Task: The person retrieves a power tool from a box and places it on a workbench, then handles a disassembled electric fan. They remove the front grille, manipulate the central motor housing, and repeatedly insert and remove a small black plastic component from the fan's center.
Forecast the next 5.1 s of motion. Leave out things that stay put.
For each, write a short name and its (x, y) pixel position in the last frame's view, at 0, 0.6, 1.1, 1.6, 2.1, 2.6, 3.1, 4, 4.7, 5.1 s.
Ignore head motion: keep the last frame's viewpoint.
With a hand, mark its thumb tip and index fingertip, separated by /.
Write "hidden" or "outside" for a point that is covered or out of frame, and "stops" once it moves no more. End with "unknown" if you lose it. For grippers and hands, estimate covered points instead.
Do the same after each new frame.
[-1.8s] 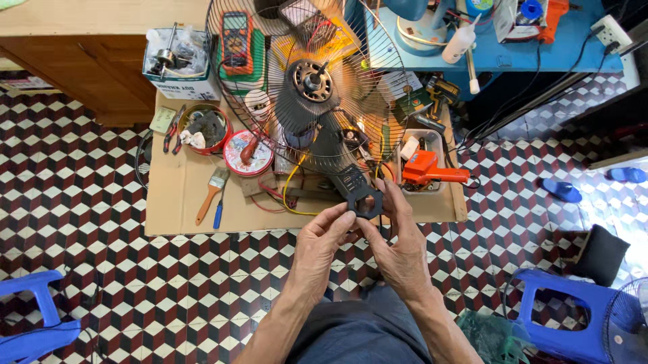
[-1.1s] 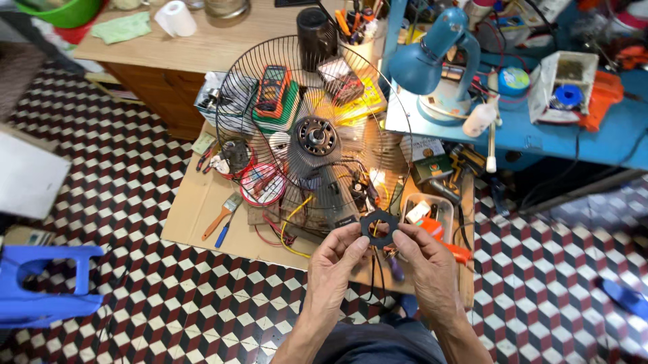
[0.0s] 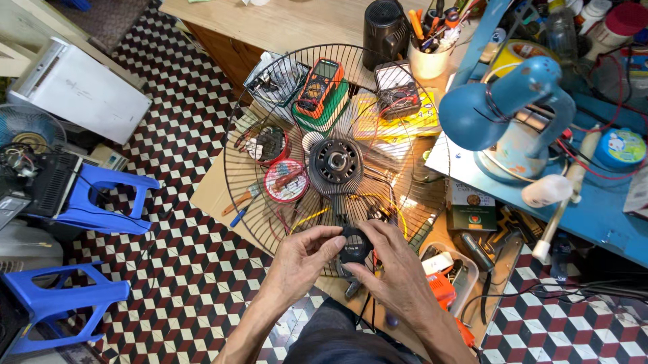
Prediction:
black plastic lock nut: (353, 247) (334, 159) (339, 163) stops
left hand: (340, 242)/(346, 233) (323, 185)/(317, 138) (330, 184)/(333, 140) (328, 160)/(332, 145) (331, 155)/(337, 146) (334, 159)/(335, 142) (351, 174)/(331, 145) (338, 174)/(337, 139) (332, 173)/(338, 145) (331, 188)/(323, 131)
right hand: (349, 270)/(362, 223) (335, 174)/(349, 142) (332, 174)/(343, 144) (331, 175)/(344, 144) (329, 173)/(347, 149) (331, 170)/(350, 151) (357, 176)/(360, 148) (347, 170)/(351, 151) (338, 176)/(356, 166) (341, 179)/(345, 138)

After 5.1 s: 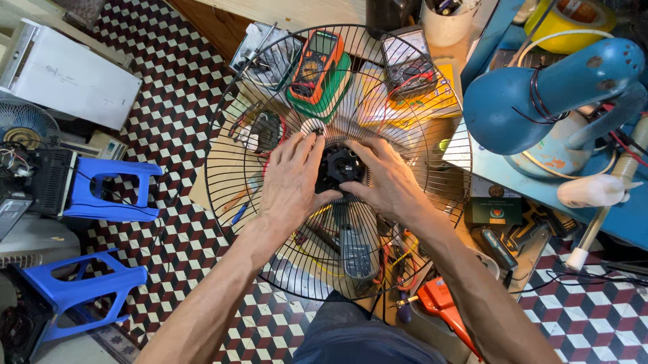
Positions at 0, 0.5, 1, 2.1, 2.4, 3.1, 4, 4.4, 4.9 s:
right hand: (346, 190)/(350, 142) (332, 184)/(344, 149) (327, 177)/(356, 160) (335, 197)/(349, 141) (350, 181)/(359, 141) (339, 192)/(354, 162) (336, 185)/(350, 148) (327, 176)/(352, 156) (338, 185)/(350, 147)

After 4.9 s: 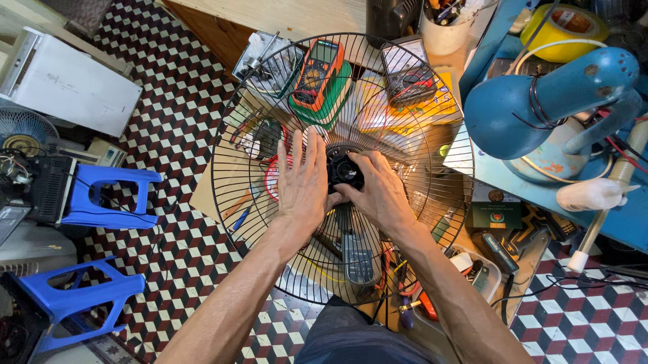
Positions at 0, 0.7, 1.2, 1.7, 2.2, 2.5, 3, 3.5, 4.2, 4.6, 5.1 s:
left hand: (337, 199)/(317, 136) (331, 200)/(317, 137) (332, 171)/(330, 162) (333, 168)/(330, 159) (335, 166)/(332, 158) (338, 164)/(337, 159) (348, 157)/(349, 152) (329, 172)/(327, 160) (341, 159)/(345, 153) (342, 156)/(348, 146) (249, 189)/(198, 165)
right hand: (339, 189)/(352, 152) (329, 184)/(359, 163) (330, 186)/(357, 167) (329, 183)/(358, 167) (344, 194)/(356, 156) (345, 191)/(358, 158) (328, 184)/(358, 179) (346, 193)/(359, 155) (330, 183)/(362, 182) (332, 188)/(359, 183) (351, 197)/(333, 168)

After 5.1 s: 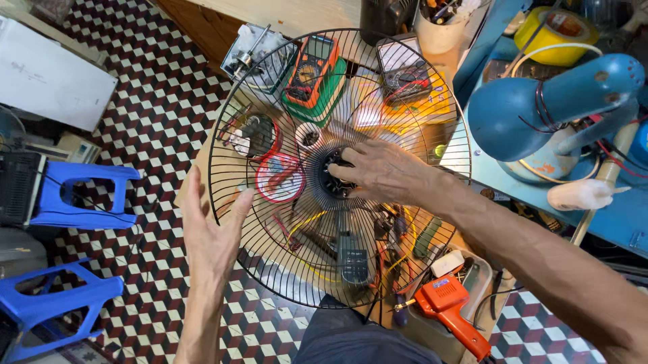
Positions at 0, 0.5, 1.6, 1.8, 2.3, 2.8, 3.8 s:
black electric fan with wire rear grille: (337, 173) (334, 175) (349, 175) (350, 181) (349, 184) (350, 183) (350, 176)
left hand: (248, 192)/(193, 166) (231, 197)/(234, 180) (312, 193)/(325, 175) (323, 194)/(335, 183) (305, 202)/(311, 196) (311, 194)/(314, 191) (312, 193)/(334, 189)
right hand: (352, 199)/(334, 170) (337, 188)/(351, 162) (351, 196)/(335, 155) (358, 193)/(336, 159) (363, 184)/(347, 154) (337, 187)/(365, 162) (341, 166)/(357, 188)

